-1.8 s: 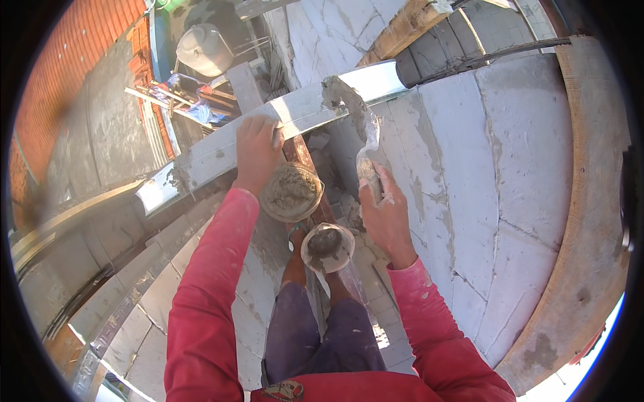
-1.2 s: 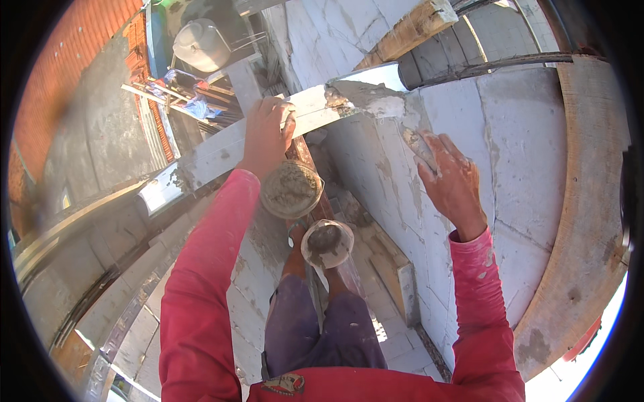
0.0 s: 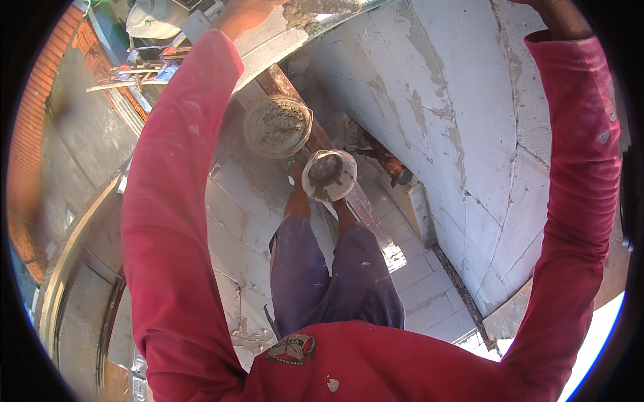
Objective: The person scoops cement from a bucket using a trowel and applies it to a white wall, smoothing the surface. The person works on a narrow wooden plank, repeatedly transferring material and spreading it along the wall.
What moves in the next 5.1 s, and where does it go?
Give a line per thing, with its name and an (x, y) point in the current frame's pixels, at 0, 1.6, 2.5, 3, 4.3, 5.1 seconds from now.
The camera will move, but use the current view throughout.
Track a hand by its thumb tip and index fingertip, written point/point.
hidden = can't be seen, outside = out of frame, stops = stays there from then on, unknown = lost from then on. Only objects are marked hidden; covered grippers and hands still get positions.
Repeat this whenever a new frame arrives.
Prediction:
metal trowel with wooden handle: hidden hidden (363, 30) (354, 22) (363, 15) outside
left hand: outside/(296, 1) outside/(281, 2) outside/(290, 1) (279, 3)/(287, 2) (282, 6)/outside outside

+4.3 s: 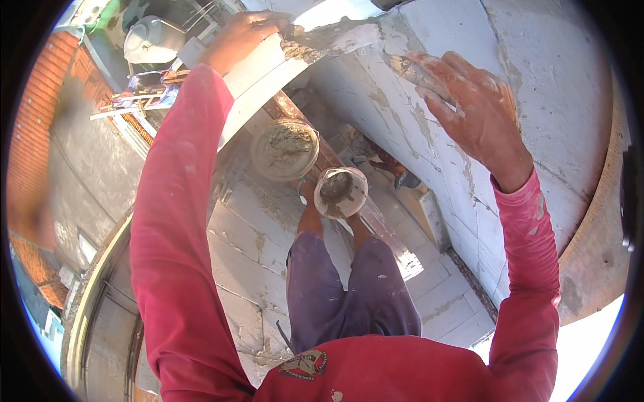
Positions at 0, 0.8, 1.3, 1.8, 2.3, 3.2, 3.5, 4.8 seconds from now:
metal trowel with wooden handle: (364, 38) outside (280, 22) (302, 8) (302, 21) (301, 35) (304, 33) (320, 24)
left hand: (279, 29)/(280, 19) (285, 22)/(282, 19) (273, 30)/(260, 22) (295, 24)/(297, 16) (267, 34)/(276, 27) (260, 22)/(250, 18) (256, 23)/(239, 16) (264, 26)/(251, 17)
right hand: (430, 90)/(415, 58) outside outside outside outside outside (434, 24)/(432, 17) (459, 49)/(453, 39)

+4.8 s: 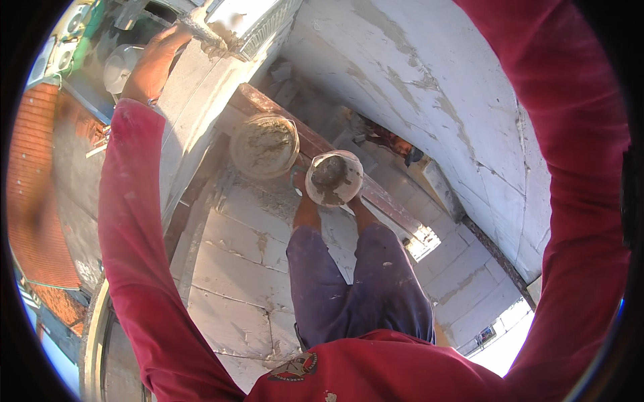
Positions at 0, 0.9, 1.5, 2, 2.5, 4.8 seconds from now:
metal trowel with wooden handle: (200, 20) (202, 9) (181, 15) (270, 34) (262, 45) (338, 192)
left hand: (185, 38)/(178, 32) (183, 30)/(186, 27) (184, 33)/(183, 29) (180, 35)/(181, 28) (177, 35)/(181, 23) (169, 12)/(169, 13)
right hand: outside outside outside (357, 67)/(342, 45) (321, 73)/(303, 59) (357, 205)/(352, 198)

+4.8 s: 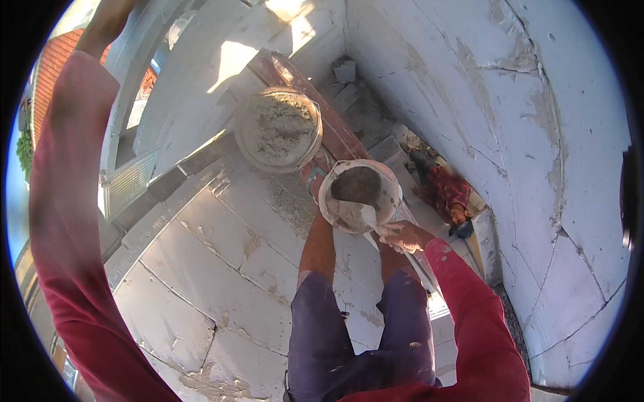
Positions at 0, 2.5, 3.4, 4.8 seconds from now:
right hand: (381, 242)/(380, 230) (365, 231)/(371, 222) (380, 245)/(372, 230) unknown

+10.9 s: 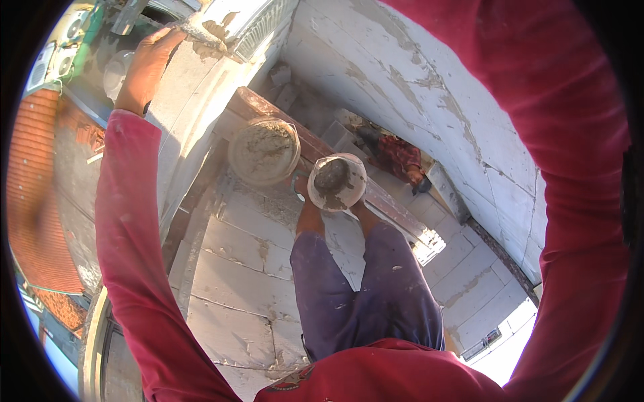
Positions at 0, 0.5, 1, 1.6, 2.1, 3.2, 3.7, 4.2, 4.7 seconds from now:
metal trowel with wooden handle: (196, 27) (208, 18) (365, 178) (341, 180) (336, 189) (337, 158) (264, 71) (262, 45) (257, 15)
left hand: (184, 32)/(176, 27) (198, 22)/(186, 19) (151, 35)/(164, 27) (174, 38)/(176, 14) (176, 37)/(175, 34) (185, 32)/(184, 27) (188, 35)/(195, 28) (189, 36)/(203, 23) (191, 42)/(208, 29)
right hand: outside outside (395, 213)/(394, 191) (348, 201)/(350, 190) (351, 207)/(350, 198) (367, 209)/(355, 194) (279, 152)/(286, 114) (313, 120)/(311, 76) (334, 80)/(314, 34)

